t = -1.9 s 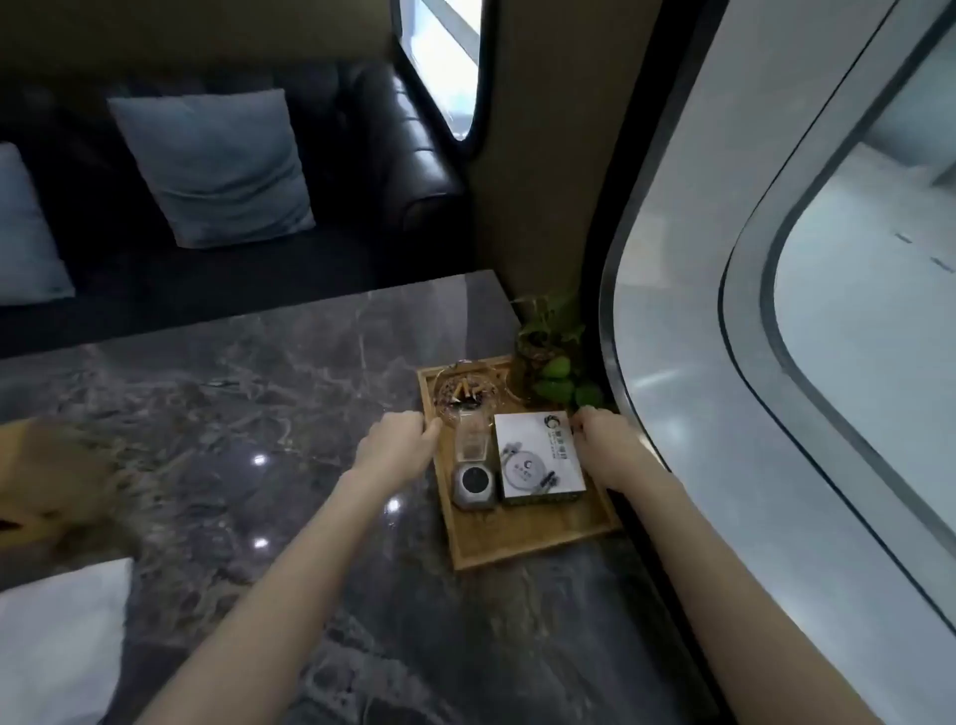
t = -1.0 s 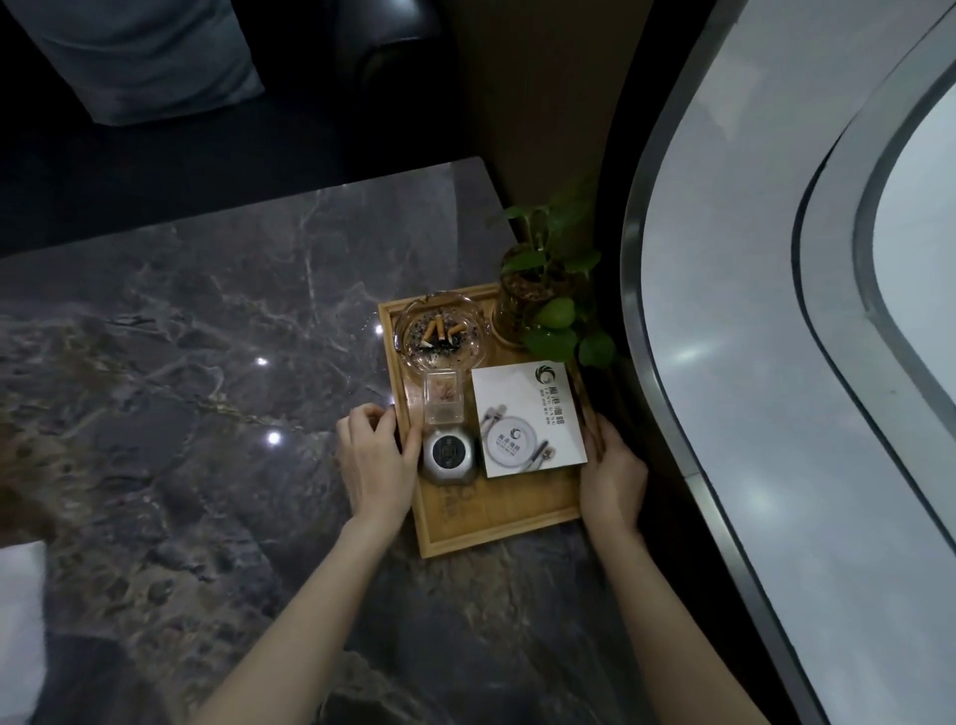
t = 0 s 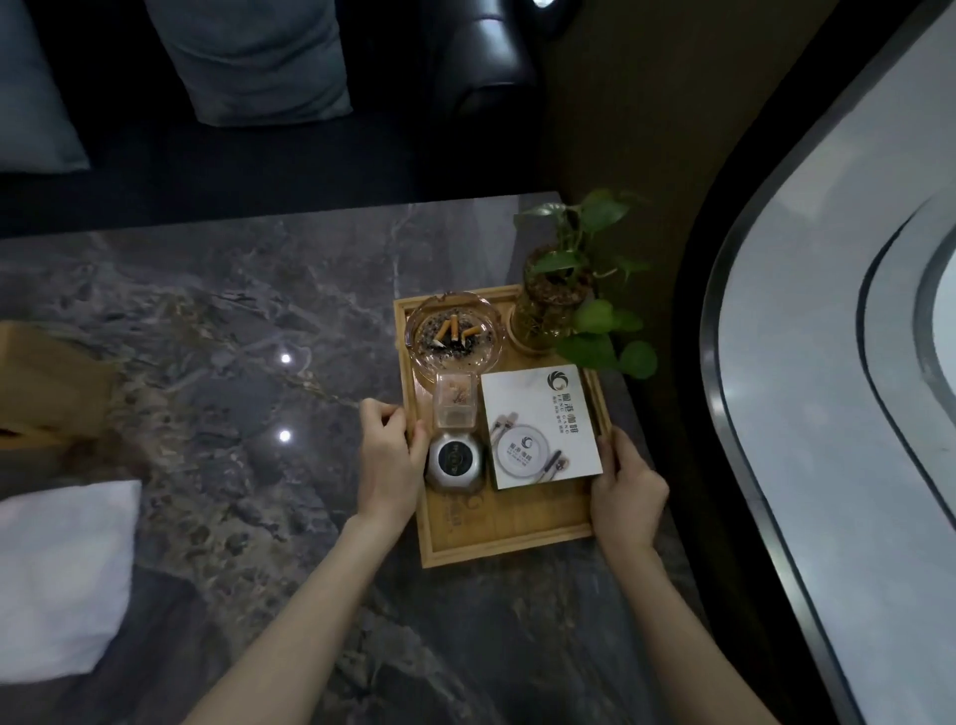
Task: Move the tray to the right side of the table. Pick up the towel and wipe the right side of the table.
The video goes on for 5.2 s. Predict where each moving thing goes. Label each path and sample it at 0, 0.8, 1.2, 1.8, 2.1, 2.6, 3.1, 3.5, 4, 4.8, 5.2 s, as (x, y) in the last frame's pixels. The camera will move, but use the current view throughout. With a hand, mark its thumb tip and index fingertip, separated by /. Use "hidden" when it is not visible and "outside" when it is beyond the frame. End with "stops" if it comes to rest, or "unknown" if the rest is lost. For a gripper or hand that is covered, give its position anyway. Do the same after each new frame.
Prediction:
wooden tray with items: (500, 425) (306, 484) (288, 489) (292, 485) stops
white folded towel: (60, 580) (60, 580) (60, 580) (60, 580) (60, 580) (60, 580) (80, 573) (58, 579) (24, 580) (482, 505) (526, 485)
left hand: (419, 418)/(416, 430) (208, 485)/(201, 490) (198, 482)/(194, 490) (200, 487)/(202, 485) (131, 534)/(140, 511) outside outside outside outside (405, 515)/(444, 482) (463, 477)/(483, 441)
right hand: (604, 443)/(611, 424) (409, 493)/(421, 477) (387, 504)/(399, 490) (390, 505)/(404, 485) (265, 500)/(284, 487) (40, 506)/(51, 481) (92, 521)/(103, 469) (26, 531)/(51, 546) (8, 506)/outside (471, 516)/(501, 475) (605, 451)/(541, 437)

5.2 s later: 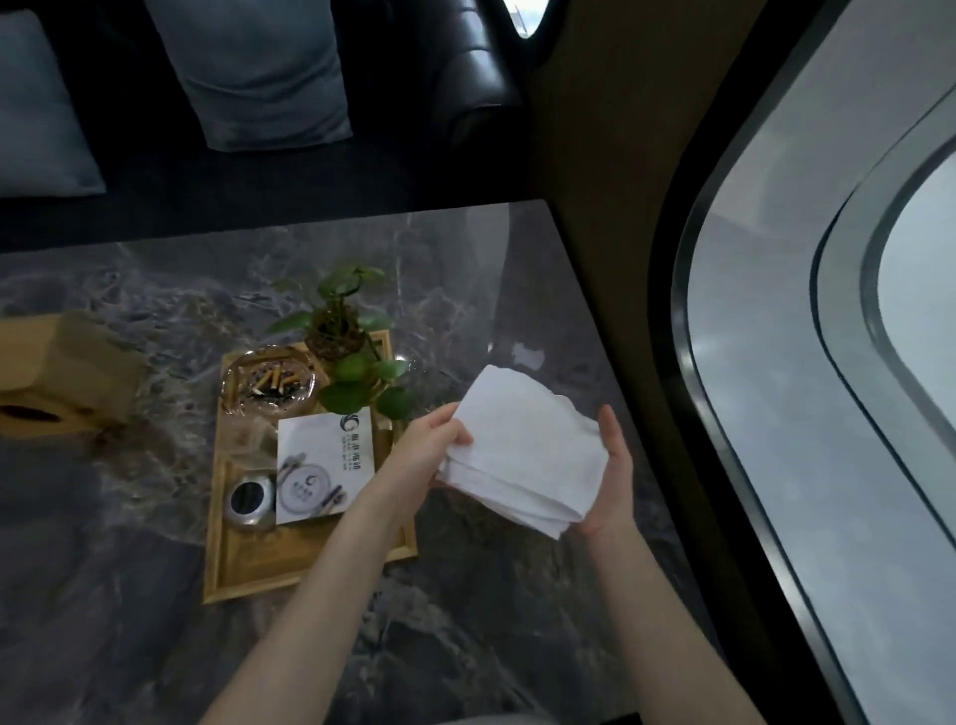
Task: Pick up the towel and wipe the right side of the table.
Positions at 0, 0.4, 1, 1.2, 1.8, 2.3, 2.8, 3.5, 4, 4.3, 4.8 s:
white folded towel: (526, 448) (602, 365) (547, 359) (539, 360) (528, 376) (525, 322) (520, 359) (515, 327) (506, 354) (497, 405) (505, 470)
left hand: (470, 438)/(486, 409) (497, 408)/(475, 376) (481, 421)/(455, 387) (480, 421)/(454, 387) (481, 423)/(452, 390) (478, 422)/(449, 396) (481, 426)/(449, 390) (480, 425)/(447, 392) (468, 417)/(437, 386) (456, 416)/(443, 400) (447, 423)/(435, 422)
right hand: (593, 403)/(537, 401) (628, 329)/(609, 335) (485, 376)/(515, 333) (510, 343)/(520, 324) (485, 385)/(495, 343) (487, 330)/(497, 291) (480, 366)/(484, 328) (474, 343)/(483, 299) (471, 365)/(464, 332) (464, 417)/(448, 399) (506, 440)/(486, 457)

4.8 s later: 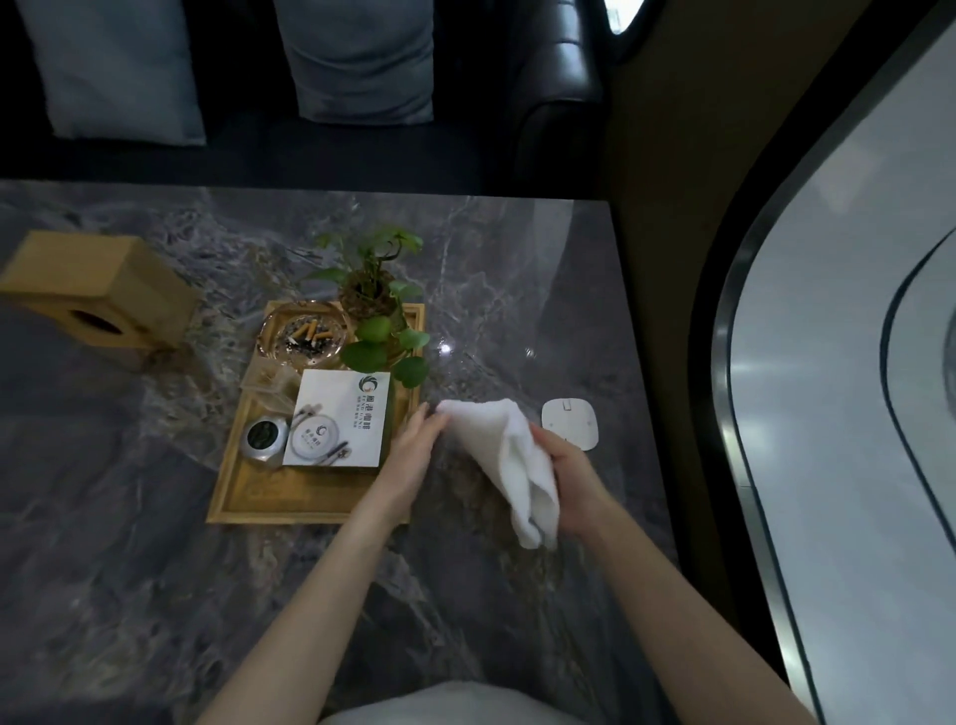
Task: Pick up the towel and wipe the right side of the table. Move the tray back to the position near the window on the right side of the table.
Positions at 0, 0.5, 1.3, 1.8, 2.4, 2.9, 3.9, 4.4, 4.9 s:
wooden tray with items: (324, 411) (324, 411) (324, 411) (324, 411) (324, 411) (324, 411) (326, 410) (331, 412) (384, 399)
white folded towel: (508, 460) (471, 463) (117, 443) (163, 462) (158, 461) (121, 464) stops
left hand: (457, 401)/(449, 399) (397, 448)/(413, 427) outside (27, 460)/(42, 445) (40, 470)/(29, 437) (197, 402)/(205, 389) (251, 396)/(242, 411) (255, 396)/(253, 420) (304, 383)/(306, 412)
right hand: (514, 431)/(491, 444) (510, 410)/(503, 438) (91, 412)/(108, 379) (130, 435)/(155, 400) (125, 459)/(125, 415) (368, 421)/(376, 408) (407, 424)/(419, 432) (412, 419)/(417, 431) (476, 410)/(475, 424)

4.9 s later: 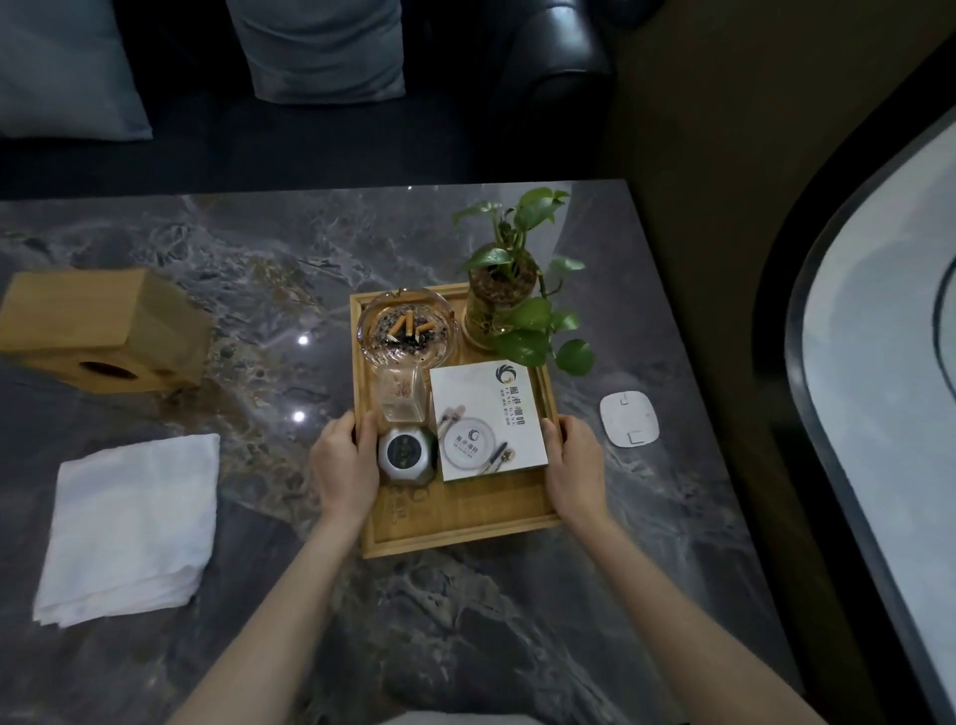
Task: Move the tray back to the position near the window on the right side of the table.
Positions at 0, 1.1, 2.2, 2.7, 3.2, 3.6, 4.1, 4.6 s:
wooden tray with items: (453, 419) (615, 412) (615, 409) (645, 417) (635, 416) (631, 396) (627, 376) (623, 373)
left hand: (366, 412)/(370, 442) (539, 402)/(542, 424) (546, 397)/(532, 416) (613, 502)/(600, 451) (623, 561)/(586, 499) (627, 540)/(590, 479) (633, 517)/(596, 462) (634, 512)/(598, 459)
right hand: (549, 418)/(546, 432) (705, 422)/(693, 431) (704, 424)/(698, 430) (704, 497)/(688, 458) (665, 569)/(672, 503) (673, 543)/(674, 480) (672, 516)/(679, 461) (681, 511)/(683, 453)

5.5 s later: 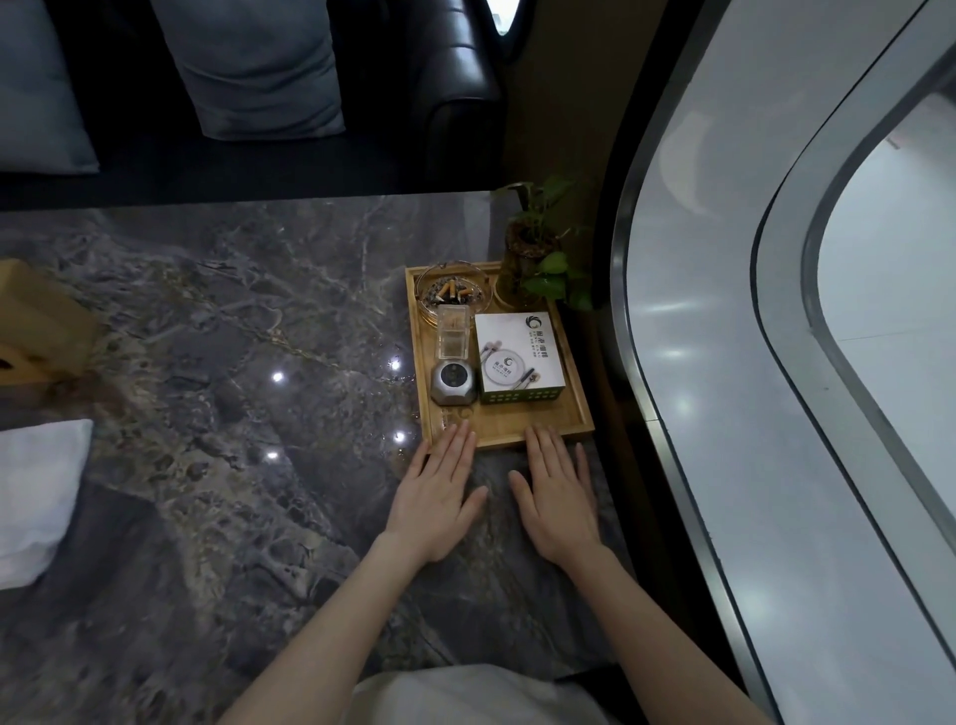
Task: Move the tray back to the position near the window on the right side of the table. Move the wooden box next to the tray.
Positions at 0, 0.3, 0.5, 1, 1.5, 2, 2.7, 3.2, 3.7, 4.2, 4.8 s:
wooden tissue box: (40, 324) (40, 324) (40, 324) (40, 324) (40, 324) (53, 333) (97, 309) (298, 349) (469, 436) (525, 484) (533, 495)
left hand: (489, 481)/(467, 429) (480, 458)/(470, 420) (426, 420)/(430, 404) (69, 335)/(84, 328) outside outside outside (142, 341)/(184, 342) (388, 442)/(398, 436) (475, 510)/(478, 484) (496, 530)/(493, 489)
right hand: (517, 469)/(531, 423) (505, 451)/(515, 426) (454, 425)/(457, 438) (195, 370)/(217, 356) outside/(6, 253) outside/(10, 259) outside/(43, 235) (208, 407)/(290, 290) (444, 515)/(514, 397) (531, 575)/(587, 462) (542, 584)/(612, 465)

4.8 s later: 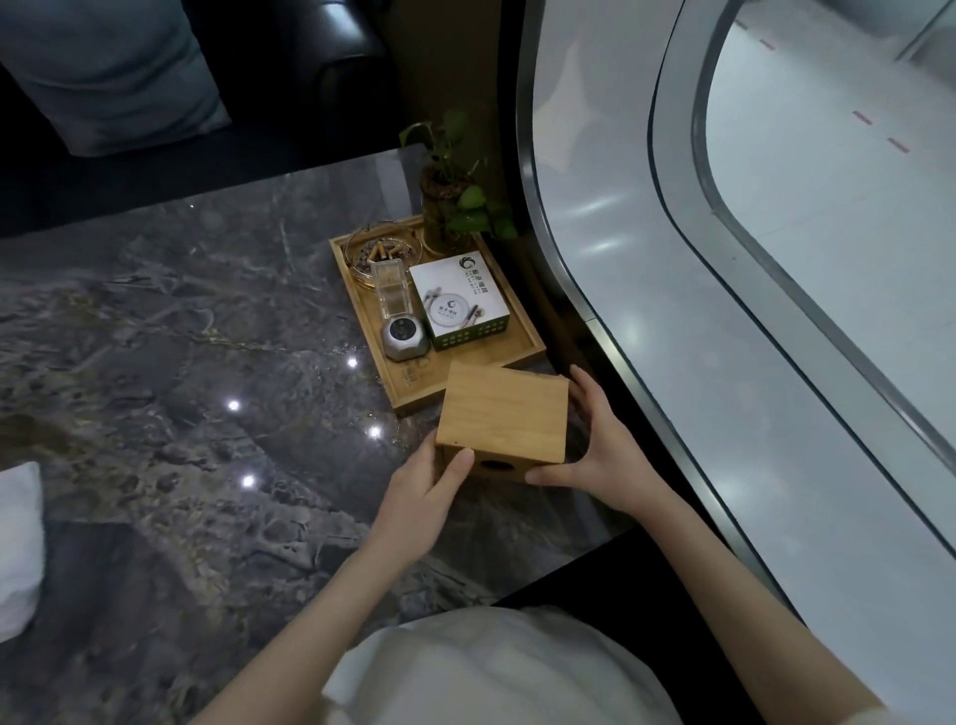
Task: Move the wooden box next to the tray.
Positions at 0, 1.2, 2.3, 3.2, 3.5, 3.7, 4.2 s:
wooden tissue box: (503, 422) (520, 442) (513, 431) (532, 395) (539, 383) (539, 383) (533, 393)
left hand: (471, 446)/(461, 417) (475, 430)/(465, 469) (502, 497)/(462, 406) (532, 455)/(492, 376) (542, 445)/(498, 367) (542, 441)/(498, 367) (517, 391)/(505, 369)
right hand: (523, 482)/(563, 367) (599, 396)/(557, 400) (537, 454)/(556, 393) (526, 431)/(557, 376) (541, 414)/(560, 365) (542, 413)/(560, 363) (527, 370)/(527, 342)

